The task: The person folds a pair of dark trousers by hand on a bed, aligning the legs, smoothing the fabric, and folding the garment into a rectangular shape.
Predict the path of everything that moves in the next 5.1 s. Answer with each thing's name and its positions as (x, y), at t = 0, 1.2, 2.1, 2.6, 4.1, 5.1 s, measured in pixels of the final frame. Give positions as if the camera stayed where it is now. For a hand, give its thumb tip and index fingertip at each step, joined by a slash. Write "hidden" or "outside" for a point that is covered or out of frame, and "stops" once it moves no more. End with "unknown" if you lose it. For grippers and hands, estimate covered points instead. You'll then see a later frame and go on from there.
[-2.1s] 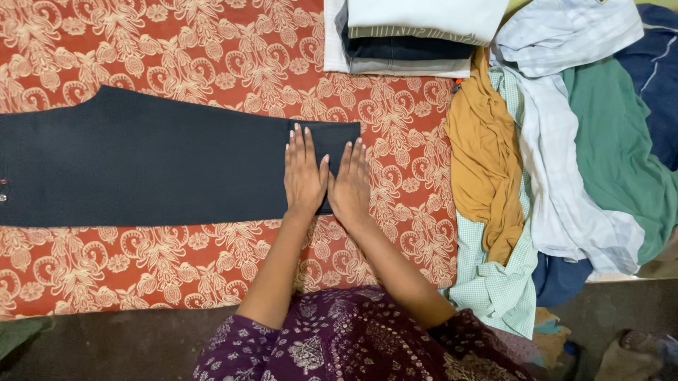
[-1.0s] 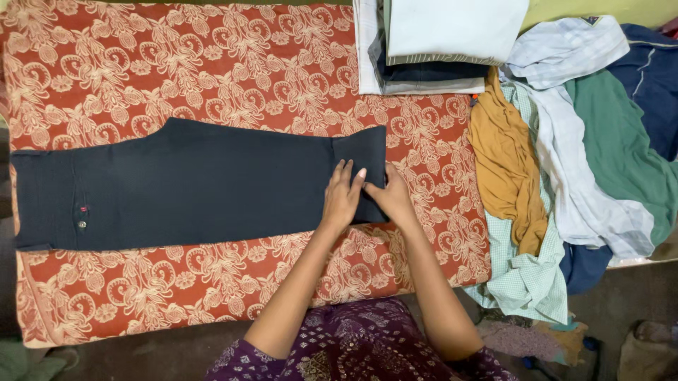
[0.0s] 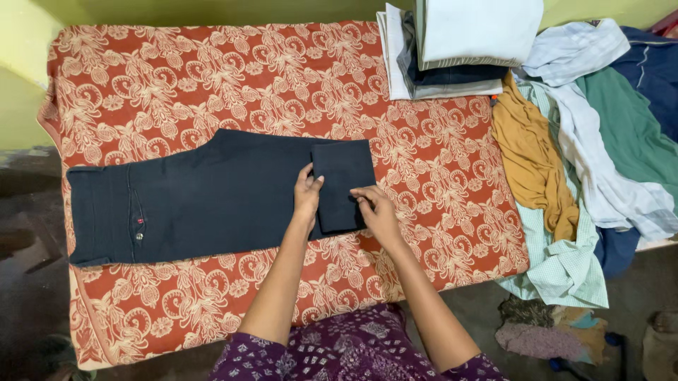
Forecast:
dark navy trousers: (225, 197) (229, 181) (229, 181) (229, 181) (232, 188) (204, 195)
left hand: (323, 177)/(317, 163) (340, 174)/(320, 150) (339, 191)/(324, 165) (347, 207)/(329, 170) (344, 204)/(324, 176) (263, 191)/(268, 176)
right hand: (362, 199)/(353, 190) (346, 170)/(358, 145) (347, 188)/(363, 165) (381, 191)/(382, 174) (361, 191)/(361, 178) (315, 186)/(319, 179)

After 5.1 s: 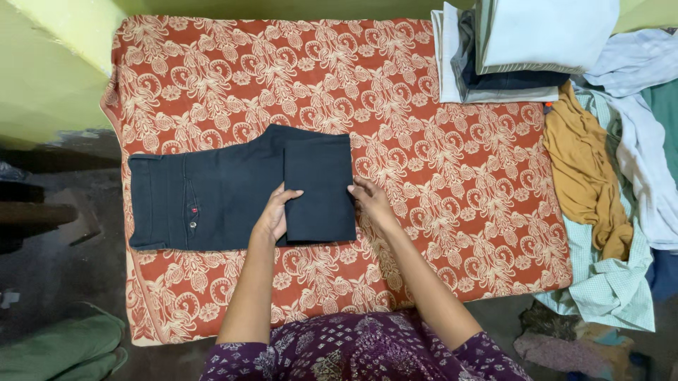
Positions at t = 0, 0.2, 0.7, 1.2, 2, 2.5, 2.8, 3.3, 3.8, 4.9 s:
dark navy trousers: (244, 193) (239, 197) (281, 195) (300, 196) stops
left hand: (301, 193)/(306, 176) (293, 193)/(298, 181) (335, 193)/(339, 182) (352, 187)/(352, 179) (343, 191)/(341, 171) (352, 199)/(352, 175) (382, 205)/(382, 176) (384, 208)/(378, 174) (382, 202)/(376, 172) (368, 205)/(358, 175)
right hand: (351, 189)/(354, 182) (333, 189)/(336, 186) (378, 189)/(381, 187) (397, 199)/(401, 193) (388, 212)/(384, 189) (385, 212)/(382, 190) (413, 163)/(416, 153) (381, 143)/(396, 143) (415, 130)/(413, 125) (384, 192)/(402, 170)

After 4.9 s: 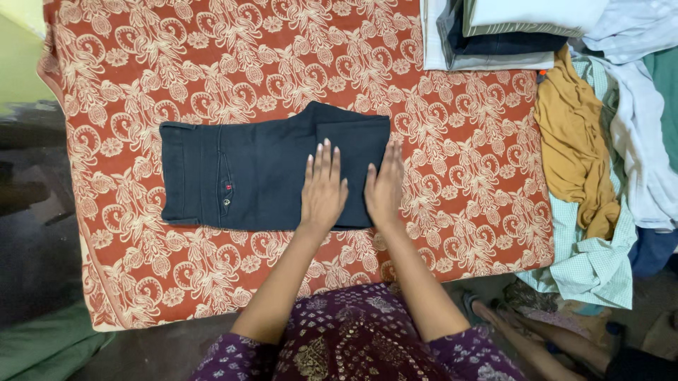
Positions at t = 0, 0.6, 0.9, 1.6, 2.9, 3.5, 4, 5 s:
dark navy trousers: (275, 171) (275, 171) (275, 171) (275, 171) (275, 171) (280, 170) (313, 169) (303, 167)
left hand: (349, 181)/(337, 150) (351, 224)/(343, 175) (349, 226)/(345, 179) (336, 225)/(339, 183) (351, 194)/(338, 161) (352, 194)/(333, 159) (376, 188)/(357, 156) (268, 159)/(271, 158)
right hand: (366, 167)/(385, 143) (385, 193)/(392, 173) (360, 226)/(382, 201) (387, 225)/(390, 212) (357, 191)/(384, 166) (376, 171)/(390, 158) (394, 168)/(400, 152) (354, 169)/(360, 161)

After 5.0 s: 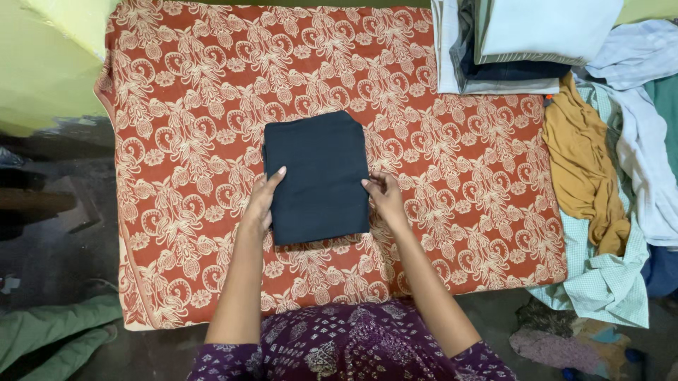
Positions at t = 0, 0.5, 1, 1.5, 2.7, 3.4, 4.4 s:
left hand: (285, 170)/(288, 170) (273, 166)/(265, 169) (283, 171)/(265, 166) (338, 182)/(316, 153) (342, 164)/(333, 132) (351, 172)/(340, 139) (279, 130)/(272, 137)
right hand: (364, 182)/(370, 175) (346, 185)/(356, 172) (390, 190)/(392, 177) (372, 224)/(370, 191) (371, 117)/(368, 126) (354, 100)/(363, 114) (364, 124)/(369, 123)

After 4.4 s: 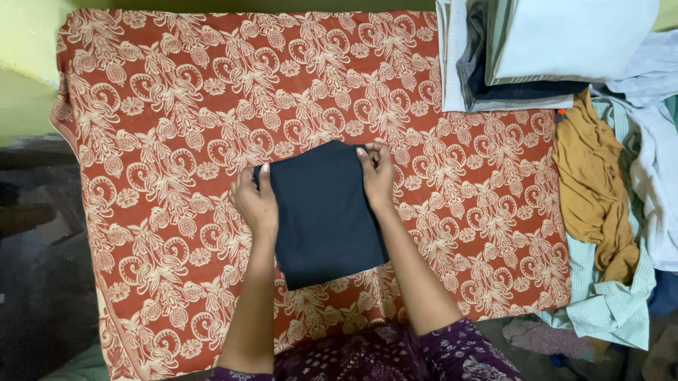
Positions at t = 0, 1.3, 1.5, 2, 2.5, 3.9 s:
left hand: (267, 165)/(259, 171) (304, 199)/(276, 169) (306, 201)/(271, 173) (309, 270)/(331, 237) (298, 280)/(319, 248) (330, 224)/(289, 205)
right hand: (361, 150)/(367, 147) (339, 194)/(349, 160) (369, 197)/(371, 168) (379, 256)/(390, 231) (392, 259)/(382, 243) (351, 228)/(366, 200)

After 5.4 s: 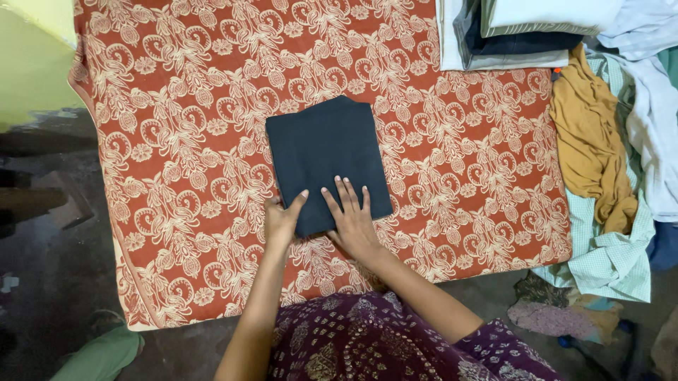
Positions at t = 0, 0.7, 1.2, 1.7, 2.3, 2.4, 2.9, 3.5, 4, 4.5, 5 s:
dark navy trousers: (328, 167) (326, 159) (330, 178) (337, 185) (331, 145) (330, 144) (331, 145) (328, 157) stops
left hand: (304, 191)/(292, 196) (268, 184)/(276, 174) (254, 194)/(281, 171) (303, 180)/(292, 160) (286, 184)/(262, 166) (285, 196)/(263, 179) (304, 213)/(289, 198) (280, 219)/(274, 217) (279, 220)/(275, 218) (333, 164)/(317, 134) (325, 148)/(286, 122)
right hand: (326, 233)/(325, 189) (331, 204)/(323, 166) (379, 168)/(371, 148) (378, 167)/(375, 161) (399, 162)/(394, 158) (400, 172)/(397, 165) (391, 187)/(392, 176) (390, 200)/(390, 196) (396, 205)/(394, 201) (338, 162)/(347, 133) (362, 142)/(377, 112)

